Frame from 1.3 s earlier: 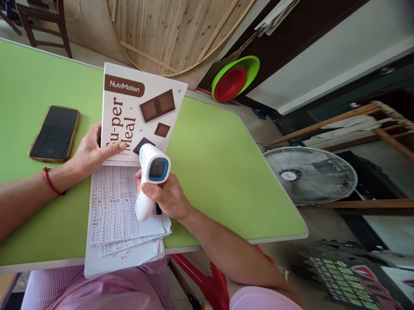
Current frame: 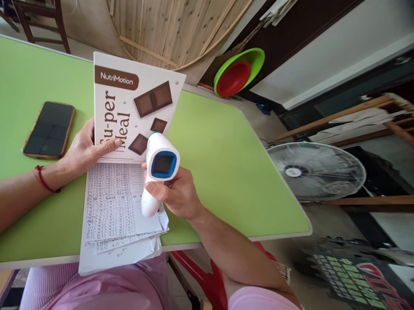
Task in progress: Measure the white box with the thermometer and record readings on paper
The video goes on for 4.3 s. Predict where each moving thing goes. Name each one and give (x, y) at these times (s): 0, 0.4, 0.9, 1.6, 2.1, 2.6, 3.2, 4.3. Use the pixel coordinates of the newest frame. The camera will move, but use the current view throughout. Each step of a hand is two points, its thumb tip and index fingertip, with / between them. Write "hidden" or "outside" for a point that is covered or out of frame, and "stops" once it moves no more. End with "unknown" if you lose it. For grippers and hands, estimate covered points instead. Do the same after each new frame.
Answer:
white NutriMotion box: (133, 108) (134, 112) (130, 105) (126, 97) stops
white and blue infrared thermometer: (159, 170) (161, 171) (177, 159) (177, 164) stops
black pen: (153, 208) (153, 208) (153, 208) (153, 208) (161, 178) (172, 173) (165, 174) (168, 174)
right hand: (140, 187)/(148, 183) (143, 186)/(150, 183) (171, 170)/(184, 172) (157, 167)/(163, 166) (153, 172)/(155, 158) (141, 169)/(141, 167) (138, 168)/(136, 168) (140, 168)/(137, 168)

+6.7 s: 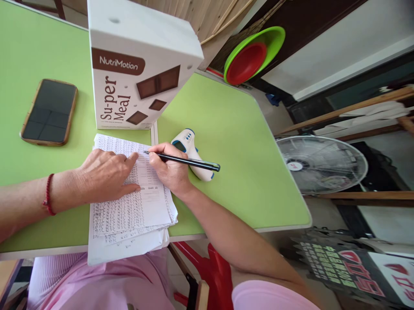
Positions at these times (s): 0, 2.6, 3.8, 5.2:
white NutriMotion box: (138, 65) (145, 84) (143, 90) (146, 85)
white and blue infrared thermometer: (190, 151) (163, 162) (156, 160) (160, 158)
black pen: (183, 160) hidden hidden (171, 197)
left hand: (135, 182)/(131, 159) (132, 122)/(122, 107) (132, 130)/(116, 109) (132, 131)/(117, 105)
right hand: (152, 153)/(148, 154) (151, 178)/(150, 167) (142, 174)/(134, 161) (145, 174)/(138, 163)

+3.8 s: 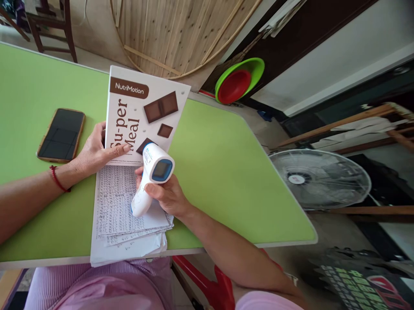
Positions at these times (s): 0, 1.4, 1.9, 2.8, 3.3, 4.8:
white NutriMotion box: (142, 117) (144, 113) (142, 114) (146, 117) (140, 108) (139, 102)
white and blue infrared thermometer: (153, 174) (157, 172) (157, 173) (164, 173) (189, 161) (185, 153)
black pen: hidden (168, 207) (168, 207) (168, 207) (168, 207) (172, 187)
left hand: (133, 148)/(120, 130) (133, 149)/(121, 128) (133, 148)/(119, 127) (132, 147)/(118, 121) (119, 136)/(111, 113) (113, 139)/(111, 113)
right hand: (142, 186)/(135, 175) (144, 186)/(138, 176) (145, 184)/(144, 182) (152, 183)/(155, 183) (179, 164)/(189, 168) (169, 169)/(160, 168)

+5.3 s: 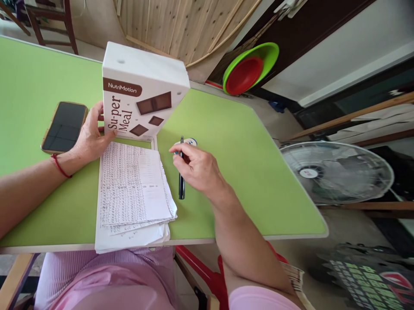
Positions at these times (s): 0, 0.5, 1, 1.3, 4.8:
white NutriMotion box: (141, 93) (142, 93) (142, 92) (141, 92) (154, 95)
black pen: (182, 169) (174, 159) (185, 167) (172, 166) (163, 162)
left hand: (116, 134)/(113, 106) (116, 134)/(114, 106) (117, 134)/(113, 106) (114, 134)/(113, 106) (119, 147)/(124, 113)
right hand: (176, 157)/(167, 156) (178, 158)/(166, 144) (171, 153)/(177, 152) (161, 156)/(165, 149) (158, 159)/(164, 153)

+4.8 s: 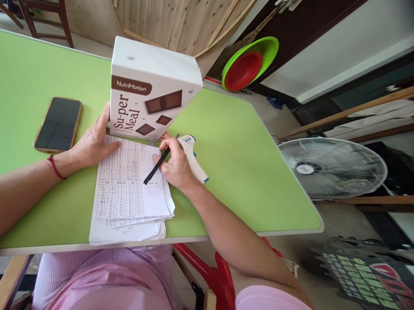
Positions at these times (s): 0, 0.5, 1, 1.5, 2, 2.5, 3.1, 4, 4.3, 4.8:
white NutriMotion box: (151, 91) (152, 90) (160, 80) (154, 91) (161, 88) (166, 73) (151, 90) stops
black pen: (160, 161) (163, 164) (173, 161) (168, 158) (167, 161) (175, 163) (163, 159) (160, 160) (162, 159) (179, 161)
left hand: (116, 146)/(121, 110) (117, 145)/(120, 116) (119, 148)/(122, 106) (120, 146)/(121, 115) (125, 151)/(130, 110) (126, 148)/(127, 102) (119, 151)/(122, 104) (118, 153)/(114, 106) stops
right hand: (156, 157)/(162, 151) (155, 158)/(164, 152) (157, 155)/(172, 149) (155, 151)/(169, 146) (154, 152)/(168, 146) (160, 155)/(174, 148) (153, 154)/(164, 147) (154, 156)/(161, 153) (155, 157)/(163, 150) (166, 144)/(166, 141)

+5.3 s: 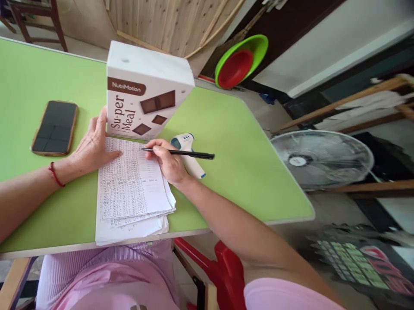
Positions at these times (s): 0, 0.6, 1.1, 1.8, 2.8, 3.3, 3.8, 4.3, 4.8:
black pen: (179, 152) (175, 161) (176, 157) (171, 158) (171, 158) (172, 158) (175, 157) (178, 157) (174, 158)
right hand: (151, 144)/(144, 147) (153, 154)/(151, 151) (148, 151)/(151, 155) (146, 153)/(148, 157) (148, 153)/(150, 157) (149, 153)/(150, 156) (152, 152)/(153, 156) (154, 151)/(154, 156) (150, 153)/(152, 157)

